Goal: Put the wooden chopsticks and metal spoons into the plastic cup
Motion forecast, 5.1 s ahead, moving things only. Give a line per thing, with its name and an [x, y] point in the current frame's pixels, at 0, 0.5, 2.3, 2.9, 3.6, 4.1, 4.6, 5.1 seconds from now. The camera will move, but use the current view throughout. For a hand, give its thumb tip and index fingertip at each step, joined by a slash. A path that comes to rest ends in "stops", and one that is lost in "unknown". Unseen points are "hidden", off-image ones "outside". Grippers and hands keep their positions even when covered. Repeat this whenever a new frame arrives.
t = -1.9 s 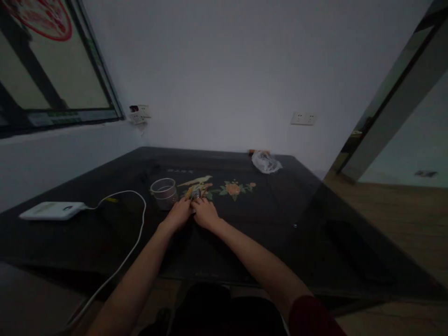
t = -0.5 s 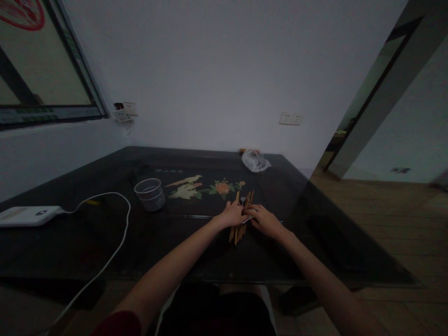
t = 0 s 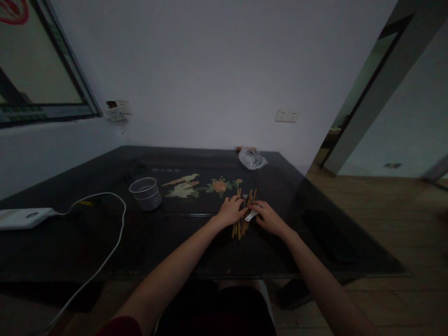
clear plastic cup: [146, 194] [146, 194] [147, 195] [163, 191] [219, 187] [223, 195] [224, 197] [225, 198]
right hand: [260, 217]/[247, 209] [264, 209]/[253, 204] [148, 216]/[159, 192] [166, 210]/[171, 189] [228, 203]/[224, 184] [230, 203]/[228, 193] [231, 205]/[230, 196] [231, 209]/[231, 197]

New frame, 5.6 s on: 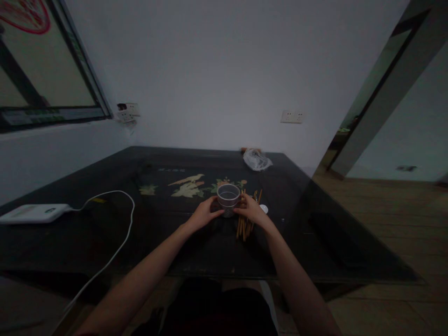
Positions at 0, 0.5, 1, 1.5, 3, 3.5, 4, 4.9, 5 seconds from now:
bunch of wooden chopsticks: [241, 220] [241, 220] [241, 220] [241, 220] [240, 213] [239, 214] [239, 213] [232, 201] [231, 201]
left hand: [224, 212]/[222, 199] [224, 213]/[223, 199] [222, 217]/[222, 200] [229, 236]/[224, 240] [228, 234]/[227, 237] [231, 237]/[228, 240] [236, 236]/[231, 238] [235, 219]/[236, 214] [235, 219]/[236, 217]
right hand: [234, 211]/[235, 198] [234, 212]/[235, 198] [247, 199]/[245, 198] [241, 202]/[244, 199] [241, 202]/[244, 199] [239, 202]/[242, 201] [240, 203]/[245, 199] [229, 202]/[235, 206] [229, 203]/[236, 208]

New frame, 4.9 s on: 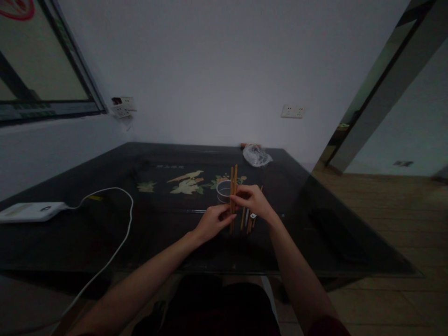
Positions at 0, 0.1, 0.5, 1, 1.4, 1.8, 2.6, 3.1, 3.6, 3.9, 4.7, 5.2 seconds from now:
bunch of wooden chopsticks: [233, 199] [233, 199] [233, 201] [234, 199] [236, 199] [235, 199] [265, 170] [234, 168] [229, 174] stops
left hand: [235, 216]/[236, 211] [235, 216]/[236, 214] [235, 217]/[235, 216] [236, 217]/[235, 215] [232, 211]/[234, 208] [216, 194]/[214, 190] [232, 210]/[223, 191] stops
right hand: [229, 199]/[235, 203] [229, 200]/[236, 204] [229, 202]/[233, 205] [229, 200]/[229, 199] [231, 199]/[232, 199] [231, 199]/[231, 198] [267, 167]/[265, 166] [230, 167]/[233, 169] [226, 175]/[229, 176] stops

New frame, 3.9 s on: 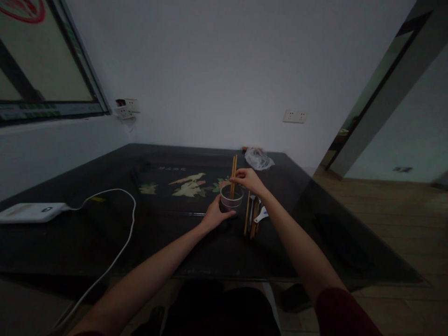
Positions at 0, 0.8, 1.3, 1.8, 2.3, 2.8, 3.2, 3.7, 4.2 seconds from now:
left hand: [235, 213]/[228, 196] [235, 213]/[228, 195] [234, 212]/[227, 195] [234, 212]/[227, 194] [234, 212]/[226, 194] [247, 224]/[251, 221] [252, 219]/[250, 216] [256, 225]/[254, 222] [250, 223]/[247, 219]
right hand: [230, 179]/[233, 180] [228, 179]/[232, 181] [227, 178]/[230, 182] [243, 179]/[242, 177] [267, 199]/[265, 202] [266, 201]/[264, 204] [265, 205]/[263, 207] [261, 209]/[259, 211] [263, 211]/[262, 211]

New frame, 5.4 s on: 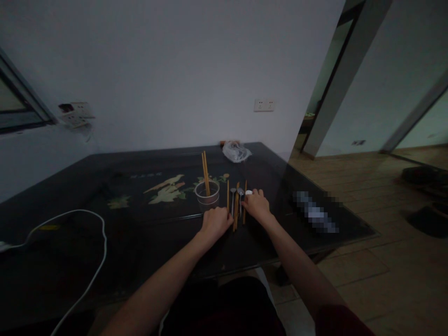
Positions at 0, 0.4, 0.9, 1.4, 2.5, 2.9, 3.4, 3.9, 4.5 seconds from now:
bunch of wooden chopsticks: [228, 201] [232, 200] [233, 199] [237, 199] [238, 187] [238, 187] [229, 189] [222, 194] [221, 197]
left hand: [229, 214]/[225, 218] [231, 213]/[228, 216] [232, 213]/[229, 217] [235, 207]/[232, 215] [239, 207]/[237, 207] [238, 210]/[237, 208] [223, 191]/[224, 188] [224, 193]/[223, 194] [224, 196]/[221, 201]
right hand: [242, 201]/[246, 200] [243, 200]/[247, 197] [243, 200]/[247, 197] [245, 191]/[245, 197] [238, 191]/[238, 194] [236, 193]/[236, 194] [228, 202]/[229, 203] [222, 209]/[222, 208] [230, 203]/[228, 203]

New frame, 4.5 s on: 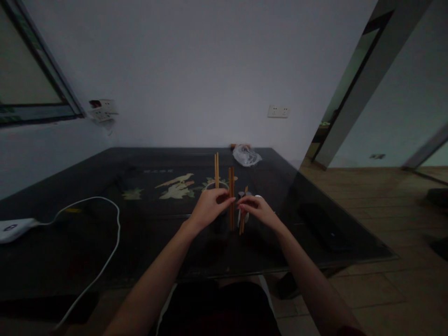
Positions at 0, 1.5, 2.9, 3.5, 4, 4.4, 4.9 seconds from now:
clear plastic cup: [216, 187] [217, 197] stops
bunch of wooden chopsticks: [232, 199] [217, 174] stops
left hand: [235, 198]/[231, 203] [215, 176]/[212, 179] [207, 174]/[206, 174] [214, 206]/[220, 205] [244, 240]/[250, 231] [241, 236]/[246, 224] [240, 238]/[246, 226]
right hand: [239, 206]/[237, 206] [215, 213]/[218, 190] [218, 214]/[220, 192] [238, 196]/[236, 190] [245, 200]/[247, 200] [243, 200]/[246, 197] [240, 202]/[246, 198]

